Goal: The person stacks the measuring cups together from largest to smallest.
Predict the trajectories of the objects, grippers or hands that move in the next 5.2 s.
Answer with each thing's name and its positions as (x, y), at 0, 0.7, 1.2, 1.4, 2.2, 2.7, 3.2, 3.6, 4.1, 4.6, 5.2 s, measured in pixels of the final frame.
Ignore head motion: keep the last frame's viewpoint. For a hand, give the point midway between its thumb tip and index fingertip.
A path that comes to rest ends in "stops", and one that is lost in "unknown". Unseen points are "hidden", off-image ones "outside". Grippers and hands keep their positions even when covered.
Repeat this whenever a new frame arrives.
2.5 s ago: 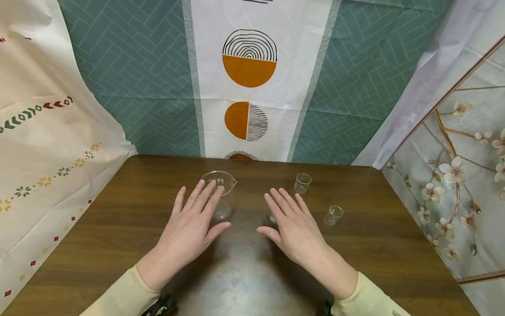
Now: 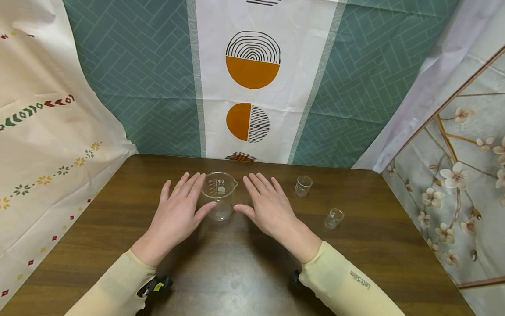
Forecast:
large glass beaker: (219, 196) (219, 196) (219, 196) (219, 196) (223, 201) (229, 205) (237, 208) (241, 212) (243, 214) stops

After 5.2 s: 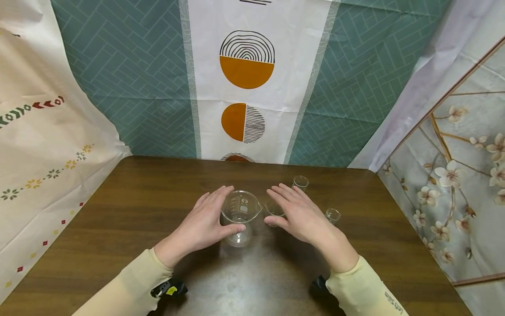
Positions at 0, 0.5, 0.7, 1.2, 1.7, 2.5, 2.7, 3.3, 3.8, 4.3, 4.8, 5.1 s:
medium glass beaker: (275, 212) (275, 212) (275, 212) (275, 212) (275, 212) (275, 212) (275, 212) (275, 214) (276, 213) (278, 210) (278, 205) (278, 202)
right hand: (265, 206) (268, 204) (269, 204) (271, 206) (273, 207) (272, 208) (272, 208) (272, 210) (274, 210) (275, 205) (275, 200) (275, 198)

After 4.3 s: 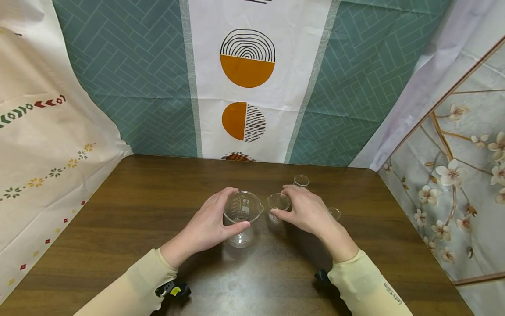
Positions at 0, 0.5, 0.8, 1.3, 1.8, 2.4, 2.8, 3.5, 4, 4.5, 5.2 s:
medium glass beaker: (278, 208) (278, 203) (278, 200) (278, 195) (278, 193) (274, 190) (267, 190) (257, 192) (253, 196) (249, 200) (246, 204)
right hand: (275, 204) (275, 199) (275, 197) (275, 193) (275, 191) (272, 189) (264, 189) (254, 191) (249, 196) (245, 200) (242, 204)

